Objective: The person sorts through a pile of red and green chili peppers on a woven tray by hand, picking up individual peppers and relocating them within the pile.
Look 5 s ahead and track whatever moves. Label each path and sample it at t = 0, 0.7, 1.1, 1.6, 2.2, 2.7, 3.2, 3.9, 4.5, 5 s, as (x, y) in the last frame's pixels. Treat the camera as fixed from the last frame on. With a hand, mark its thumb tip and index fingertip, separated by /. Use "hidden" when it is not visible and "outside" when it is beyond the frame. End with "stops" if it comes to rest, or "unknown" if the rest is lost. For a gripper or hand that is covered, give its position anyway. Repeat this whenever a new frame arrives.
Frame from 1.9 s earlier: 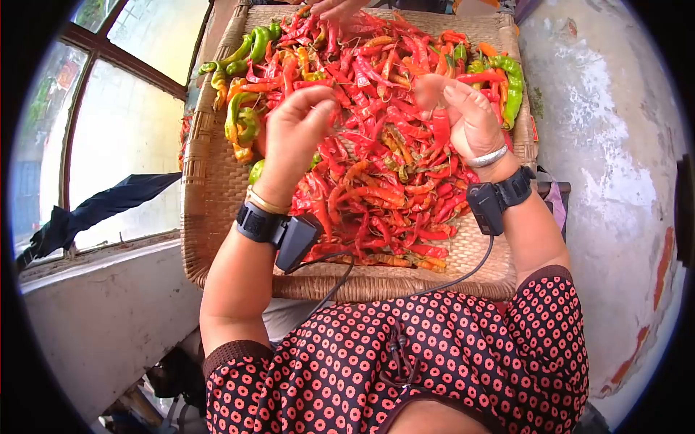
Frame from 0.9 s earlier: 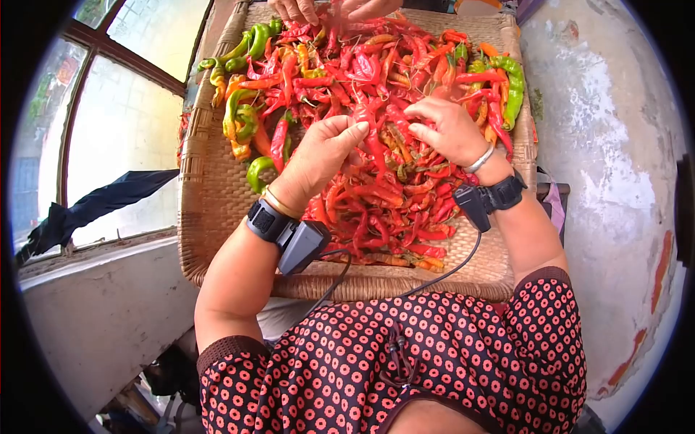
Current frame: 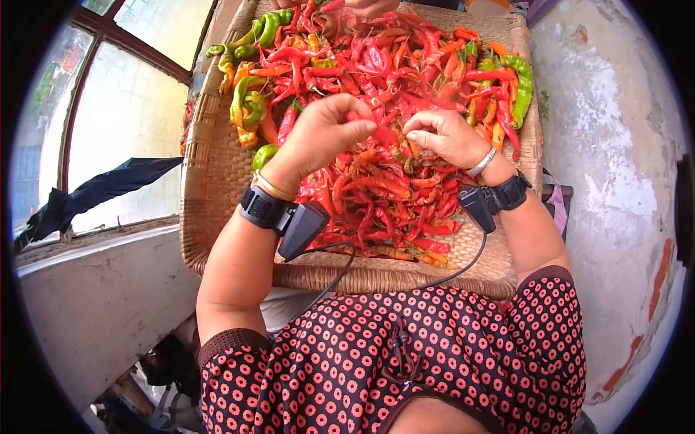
wrinkled orange-red chili: hidden hidden hidden hidden (400, 158) (435, 84) (422, 82) stops
slim orange chili: hidden (375, 151) (364, 113) hidden hidden hidden hidden hidden hidden hidden
slim red chili: hidden (390, 167) (414, 120) hidden hidden hidden hidden hidden hidden hidden
left hand: (373, 128)/(370, 124) (358, 164)/(356, 153) (347, 120)/(345, 124) (339, 99)/(339, 92) (360, 163)/(364, 153) (328, 97)/(323, 99) (359, 142)/(361, 134) (348, 111)/(341, 114) (364, 141)/(347, 138) (313, 78)/(318, 83)
right hand: (409, 139)/(408, 135) (408, 169)/(411, 162) (430, 118)/(424, 118) (404, 192)/(410, 177) (423, 166)/(423, 167) (441, 92)/(431, 88) (409, 190)/(412, 176) (423, 168)/(430, 164) (414, 140)/(419, 143) (412, 153)/(414, 143)

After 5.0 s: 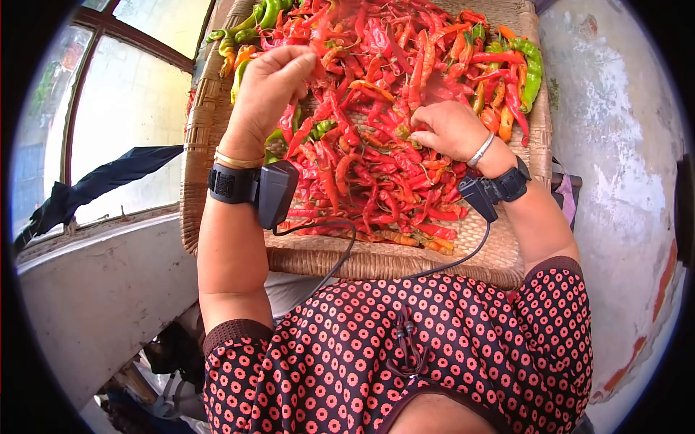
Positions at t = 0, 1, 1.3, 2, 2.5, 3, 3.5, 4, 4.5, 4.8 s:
small yellow-green pepper: (402, 132) (402, 132) (402, 132) (402, 132) (409, 119) (416, 106) hidden hidden hidden hidden
left hand: (312, 56)/(318, 62) (353, 132)/(350, 128) (332, 85)/(326, 62) (321, 54)/(318, 38) (345, 145)/(345, 129) (346, 136)/(345, 128) (383, 128)/(379, 125) (353, 132)/(335, 125) (346, 158)/(345, 145) (359, 126)/(363, 107)
right hand: (417, 135)/(420, 124) (420, 139)/(424, 131) (421, 133)/(428, 133) (410, 144)/(403, 129) (407, 159)/(397, 138) (420, 108)/(418, 114) (403, 121)/(392, 110) (427, 88)/(420, 94) (401, 190)/(404, 169) (410, 170)/(413, 162)

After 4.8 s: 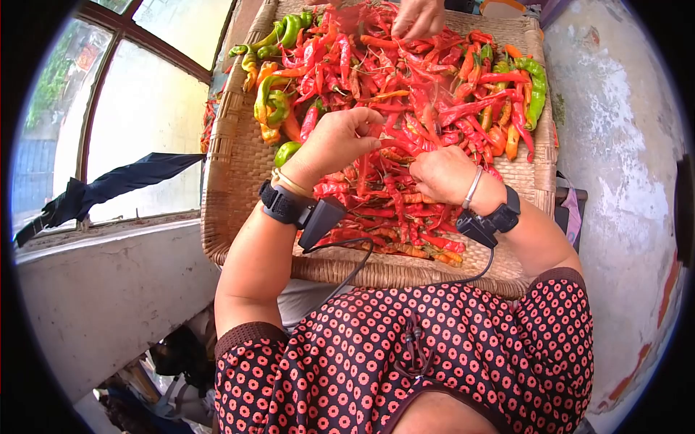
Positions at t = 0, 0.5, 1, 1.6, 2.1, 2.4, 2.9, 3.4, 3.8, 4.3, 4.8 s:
short orange-red chili: hidden (374, 115) (367, 99) hidden hidden hidden hidden hidden hidden hidden hidden
left hand: (375, 144)/(379, 125) (367, 125)/(364, 121) (367, 107)/(364, 111) (401, 132)/(400, 136) (380, 148)/(374, 133) (377, 145)/(372, 135) (363, 97)/(362, 108) (390, 136)/(388, 127) (377, 142)/(370, 129) (387, 187)/(381, 174) (423, 164)/(412, 173)
right hand: (422, 185)/(425, 178) (430, 157)/(435, 153) (450, 95)/(445, 87) (407, 160)/(408, 165) (432, 130)/(430, 115) (429, 145)/(440, 141) (427, 119)/(421, 104) (424, 152)/(410, 132) (409, 157)/(401, 141) (422, 201)/(425, 189) (437, 163)/(428, 159)

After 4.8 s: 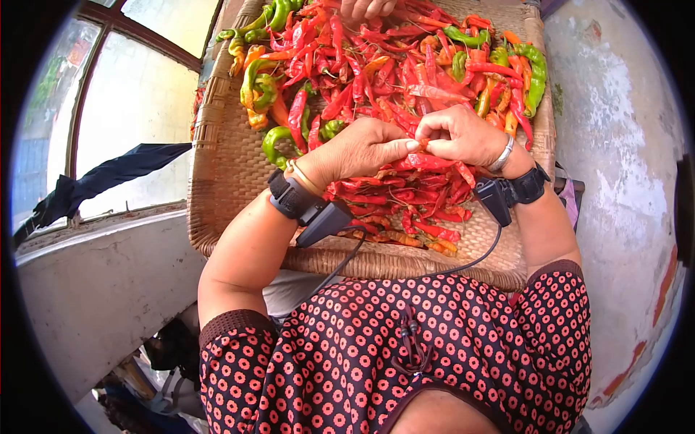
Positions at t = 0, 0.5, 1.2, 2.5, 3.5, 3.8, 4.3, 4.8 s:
wrinkled red chili: (426, 162) (431, 94) hidden hidden hidden hidden hidden hidden
left hand: (418, 148)/(406, 158) (407, 162)/(395, 177) (353, 127)/(335, 122) (329, 136)/(332, 119) (351, 105)/(352, 93) (379, 153)/(386, 142) (384, 153)/(388, 140) (346, 85)/(336, 65)
right hand: (432, 148)/(423, 144) (436, 100)/(432, 99) (439, 108)/(440, 108) (416, 179)/(417, 161) (454, 96)/(446, 64) (422, 158)/(422, 148) (421, 164)/(424, 161) (427, 174)/(424, 159)

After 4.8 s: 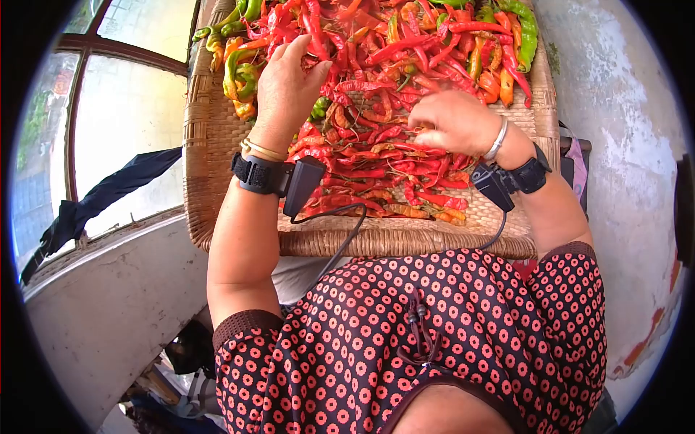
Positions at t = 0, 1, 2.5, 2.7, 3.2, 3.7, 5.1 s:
glossy red chili: hidden hidden hidden (363, 147) (388, 72) hidden hidden
left hand: (325, 60)/(312, 42) (353, 112)/(350, 106) (348, 117)/(349, 108) (337, 110)/(335, 100) (375, 117)/(375, 90) (383, 131)/(381, 122) (357, 75)/(349, 65)
right hand: (422, 141)/(417, 126) (425, 141)/(425, 138) (390, 191)/(390, 180) (398, 164)/(396, 160) (426, 91)/(412, 90) (438, 63)/(425, 47) (443, 62)/(441, 52)

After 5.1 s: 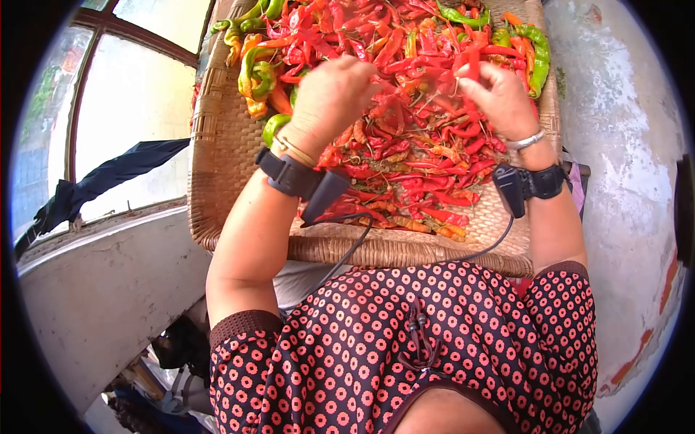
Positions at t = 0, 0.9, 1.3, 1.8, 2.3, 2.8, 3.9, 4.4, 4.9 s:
long red chili: hidden hidden (424, 99) (476, 47) hidden hidden hidden hidden hidden
left hand: (376, 86)/(369, 75) (372, 81)/(363, 76) (409, 119)/(413, 102) (385, 118)/(386, 93) (398, 105)/(389, 98) (392, 84)/(386, 86) (417, 119)/(415, 116) (396, 108)/(387, 102) (351, 89)/(340, 75)
right hand: (460, 82)/(459, 72) (426, 120)/(422, 100) (426, 105)/(412, 101) (501, 58)/(484, 51) (431, 124)/(443, 114) (480, 85)/(481, 82) (461, 74)/(441, 76) (501, 60)/(494, 57) (459, 91)/(456, 68)

